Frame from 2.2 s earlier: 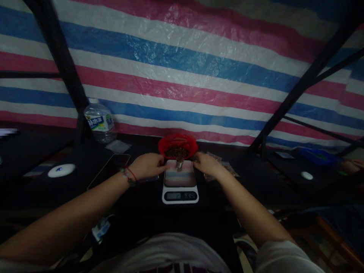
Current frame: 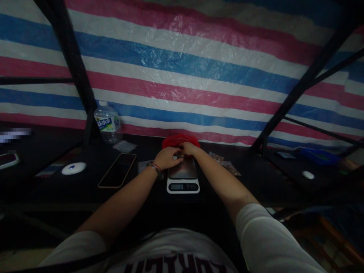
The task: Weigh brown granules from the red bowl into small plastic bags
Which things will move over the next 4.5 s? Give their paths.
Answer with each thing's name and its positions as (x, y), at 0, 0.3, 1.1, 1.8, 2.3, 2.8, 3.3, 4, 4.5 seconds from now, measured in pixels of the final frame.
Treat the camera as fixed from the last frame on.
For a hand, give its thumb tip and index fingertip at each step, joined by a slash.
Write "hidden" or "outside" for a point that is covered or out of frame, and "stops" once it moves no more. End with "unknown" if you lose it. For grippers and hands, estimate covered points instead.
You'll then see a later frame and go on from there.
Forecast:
small clear measuring cup: (179, 156) (178, 156) (175, 154) (176, 155) (176, 155) (178, 156) (178, 159) (183, 165) (183, 165)
left hand: (182, 160)/(183, 154) (182, 160)/(182, 155) (180, 157)/(178, 154) (180, 158)/(175, 158) (180, 159)/(178, 158) (182, 161)/(183, 157) (183, 165)/(183, 153) (158, 185)/(162, 165) (160, 183)/(164, 166)
right hand: (180, 153)/(177, 151) (180, 154)/(179, 153) (177, 148)/(175, 149) (179, 150)/(174, 151) (183, 150)/(177, 151) (188, 152)/(181, 152) (199, 156)/(193, 155) (207, 154)/(203, 152) (198, 159)/(193, 158)

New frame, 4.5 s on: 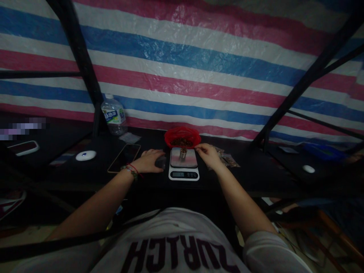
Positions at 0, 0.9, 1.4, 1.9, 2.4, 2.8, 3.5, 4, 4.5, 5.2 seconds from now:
small clear measuring cup: (183, 154) (183, 154) (183, 154) (185, 153) (182, 148) (179, 146) (181, 151) (185, 148) (185, 154) (185, 154)
small clear plastic bag: (160, 162) (175, 168) (174, 168) (171, 147) (173, 151) (171, 149) (172, 151) (165, 144) stops
left hand: (163, 171)/(166, 156) (180, 175)/(183, 155) (178, 174)/(179, 159) (175, 152)/(173, 145) (179, 156)/(176, 146) (178, 154)/(175, 145) (177, 155)/(176, 146) (171, 145)/(167, 138) stops
right hand: (198, 149)/(194, 148) (179, 165)/(174, 167) (175, 170)/(173, 166) (183, 157)/(185, 149) (182, 153)/(181, 145) (181, 149)/(176, 141) (185, 152)/(179, 143) (185, 149)/(182, 141) (177, 147)/(173, 144) unknown

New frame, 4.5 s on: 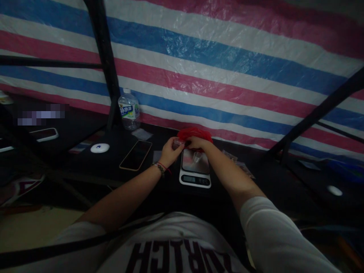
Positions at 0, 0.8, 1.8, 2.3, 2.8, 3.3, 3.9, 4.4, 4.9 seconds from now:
small clear measuring cup: (197, 157) (197, 157) (198, 156) (190, 141) hidden hidden (188, 140) stops
left hand: (183, 145)/(180, 140) (184, 146)/(180, 141) (201, 162)/(199, 156) (191, 146)/(189, 144) unknown

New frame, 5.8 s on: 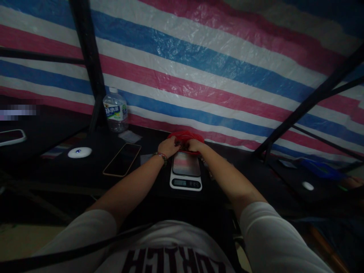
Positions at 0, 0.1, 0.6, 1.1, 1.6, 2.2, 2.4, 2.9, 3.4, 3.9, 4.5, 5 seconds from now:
right hand: (188, 151)/(186, 151) (187, 151)/(186, 150) (188, 149)/(186, 149) (183, 141)/(178, 141) (187, 139)/(179, 137) (181, 149)/(179, 149) (183, 148)/(180, 148) (179, 141)/(177, 139) (181, 141)/(176, 140) (181, 140)/(177, 139) (179, 150)/(177, 149) (186, 141)/(182, 140)

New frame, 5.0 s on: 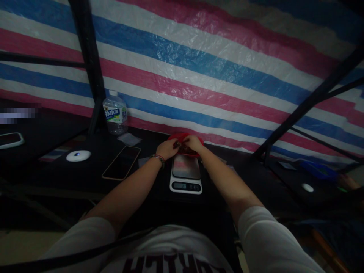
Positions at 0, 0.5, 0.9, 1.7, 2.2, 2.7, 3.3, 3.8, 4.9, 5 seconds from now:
small clear measuring cup: (176, 145) (177, 145) (178, 145) (180, 146) (181, 146) (189, 163) hidden hidden (191, 154) (191, 151)
small clear plastic bag: hidden hidden hidden hidden hidden hidden hidden (188, 171) (166, 149) (165, 149)
left hand: (179, 148)/(179, 142) (180, 149)/(178, 144) (180, 149)/(179, 144) (182, 149)/(181, 143) (183, 151)/(184, 144) (185, 164)/(192, 149) (196, 180)/(204, 153) (178, 175)/(194, 156) (174, 151)/(171, 147) (173, 151)/(171, 147)
right hand: (186, 143)/(182, 143) (178, 143)/(177, 141) (179, 140)/(178, 140) (184, 144)/(181, 142) (190, 143)/(187, 145) (209, 154)/(206, 152) (192, 174)/(186, 177) (190, 172)/(184, 168) (189, 157)/(189, 151) (189, 153)/(190, 148)

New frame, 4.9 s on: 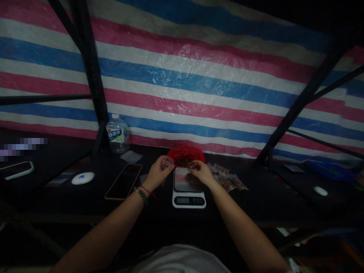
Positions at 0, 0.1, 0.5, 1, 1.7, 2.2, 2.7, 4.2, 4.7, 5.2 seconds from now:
small clear measuring cup: (192, 166) (191, 163) (192, 160) (191, 173) (189, 180) (189, 180) (189, 180) (187, 170) (186, 171) (193, 174)
small clear plastic bag: (166, 164) (166, 163) (165, 164) (167, 166) (168, 170) (170, 173) (168, 169) (177, 175) (175, 173) (172, 184)
left hand: (174, 165)/(171, 161) (173, 165)/(171, 161) (172, 165)/(170, 161) (173, 168)/(172, 164) (174, 172)/(173, 167) (175, 177)/(175, 169) (174, 172)/(172, 167) (183, 180)/(182, 171) (181, 176)/(180, 168) (172, 170)/(184, 173)
right hand: (190, 169)/(190, 163) (189, 166)/(190, 160) (190, 163)/(191, 158) (190, 177)/(189, 169) (203, 174)/(208, 185) (206, 176)/(211, 186) (209, 174)/(212, 182) (186, 176)/(186, 167) (188, 175)/(181, 163) (192, 178)/(191, 166)

